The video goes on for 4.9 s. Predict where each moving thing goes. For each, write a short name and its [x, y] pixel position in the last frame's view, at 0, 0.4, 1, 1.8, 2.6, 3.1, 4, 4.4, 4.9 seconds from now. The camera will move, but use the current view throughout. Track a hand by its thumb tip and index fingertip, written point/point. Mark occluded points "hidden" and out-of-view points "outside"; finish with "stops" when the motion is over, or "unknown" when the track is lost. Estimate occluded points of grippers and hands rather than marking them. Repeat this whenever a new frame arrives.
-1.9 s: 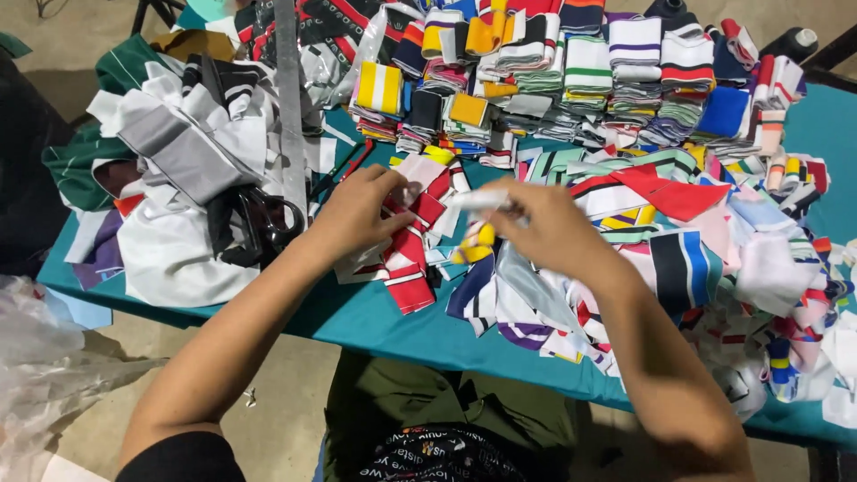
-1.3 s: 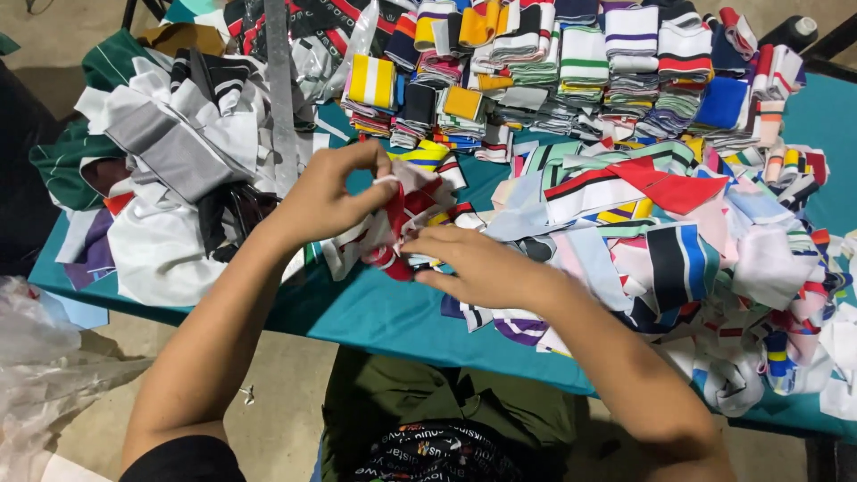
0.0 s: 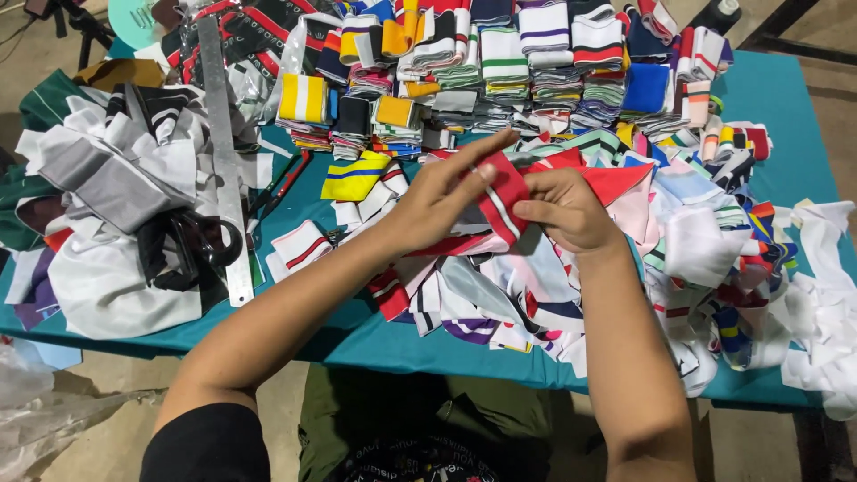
red white-striped and pink fabric strips: [502, 201] [561, 135] [513, 92] [456, 186] [434, 198] [467, 236] [465, 216] stops
left hand: [492, 169]/[515, 129] [472, 229]/[472, 233] [465, 238]/[482, 189] [477, 183]/[453, 180] [400, 113]/[401, 95] [481, 241]/[488, 173] [448, 188]/[450, 189] [453, 205]/[446, 208] [462, 213]/[466, 194]
right hand: [511, 208]/[506, 206] [591, 126]/[570, 98] [536, 94]/[518, 45] [449, 225]/[461, 196] [455, 226]/[446, 209] [464, 207]/[455, 207] [455, 222]/[449, 180] [459, 203]/[455, 204] [459, 207]/[451, 201]

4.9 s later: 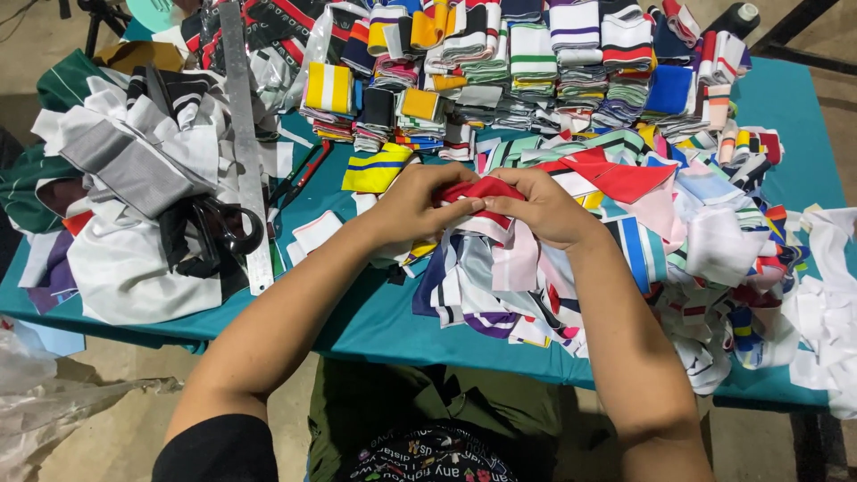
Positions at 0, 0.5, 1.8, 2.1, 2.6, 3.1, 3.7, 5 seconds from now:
red white-striped and pink fabric strips: [482, 204] [474, 192] [466, 192] [483, 210] [464, 193] [459, 190] [463, 201] [455, 187]
left hand: [482, 206]/[484, 188] [458, 188]/[452, 179] [438, 160]/[451, 154] [473, 207]/[486, 211] [464, 186]/[457, 202] [458, 164]/[469, 163] [474, 193]/[476, 180] [459, 170]/[458, 175]
right hand: [478, 200]/[469, 195] [486, 206]/[470, 184] [492, 195]/[479, 157] [493, 203]/[476, 161] [475, 204]/[475, 188] [478, 185]/[477, 176] [479, 187]/[476, 181] [489, 166]/[480, 169]

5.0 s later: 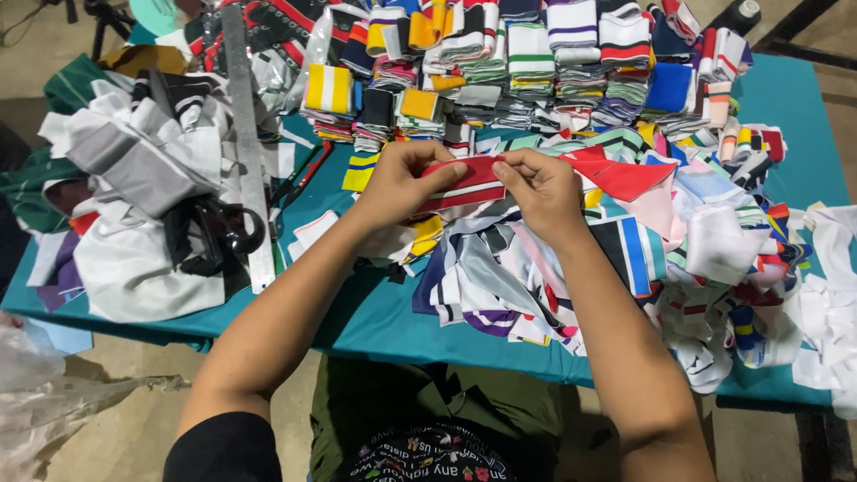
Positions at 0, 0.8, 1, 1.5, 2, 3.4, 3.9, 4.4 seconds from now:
red white-striped and pink fabric strips: [462, 185] [530, 202] [524, 201] [514, 208] [517, 204] [519, 212] [502, 215] [441, 218]
left hand: [466, 168]/[466, 172] [432, 211]/[395, 225] [416, 219]/[396, 232] [378, 225]/[378, 223] [390, 214]/[385, 206] [426, 229]/[422, 229] [425, 210]/[426, 209] [427, 215]/[445, 206]
right hand: [497, 163]/[487, 166] [663, 171]/[663, 173] [664, 173]/[662, 177] [664, 183]/[659, 188] [667, 183]/[660, 189] [613, 151]/[615, 141] [559, 139]/[565, 126] [462, 204]/[462, 183]

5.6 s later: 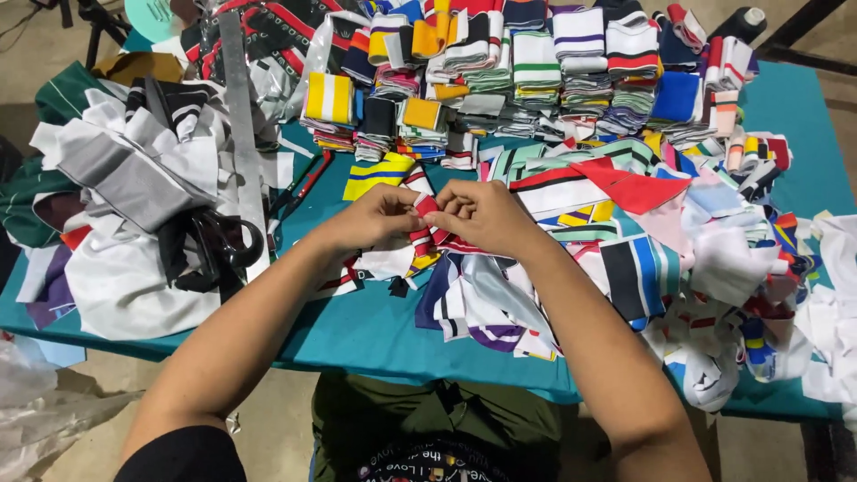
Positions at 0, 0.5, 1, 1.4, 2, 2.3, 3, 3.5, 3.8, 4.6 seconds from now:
red white-striped and pink fabric strips: [435, 228] [443, 229] [455, 229] [447, 238] [438, 231] stops
left hand: [422, 227]/[440, 219] [426, 220]/[443, 211] [432, 210]/[441, 201] [430, 208]/[439, 206] [431, 217]/[443, 202] [431, 216]/[443, 203] [432, 202]/[443, 203] [433, 202]/[444, 196] [436, 203]/[445, 196] [426, 194]/[440, 190]
right hand: [433, 216]/[439, 212] [467, 215]/[469, 204] [476, 190]/[461, 178] [432, 230]/[439, 197] [444, 205]/[447, 211] [437, 216]/[444, 213] [450, 204]/[445, 214] [450, 203]/[442, 212] [446, 210]/[441, 211] [454, 204]/[445, 197]

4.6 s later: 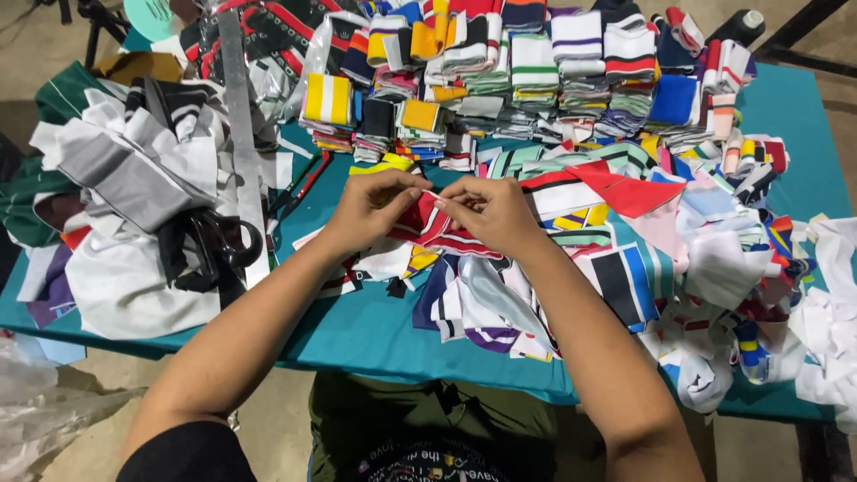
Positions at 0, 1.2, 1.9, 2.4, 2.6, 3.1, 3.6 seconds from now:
red white-striped and pink fabric strips: [431, 225] [430, 219] [435, 217] [436, 222] [436, 223] [440, 216] [464, 217]
left hand: [418, 190]/[432, 186] [426, 193]/[439, 195] [422, 191]/[431, 180] [422, 195]/[432, 182] [423, 197]/[431, 187] [414, 178]/[407, 185] [422, 214]/[385, 211]
right hand: [445, 201]/[436, 193] [432, 199]/[428, 175] [440, 192]/[436, 189] [432, 194]/[426, 194] [434, 194]/[424, 194] [448, 177]/[439, 184] [483, 157]/[473, 154]

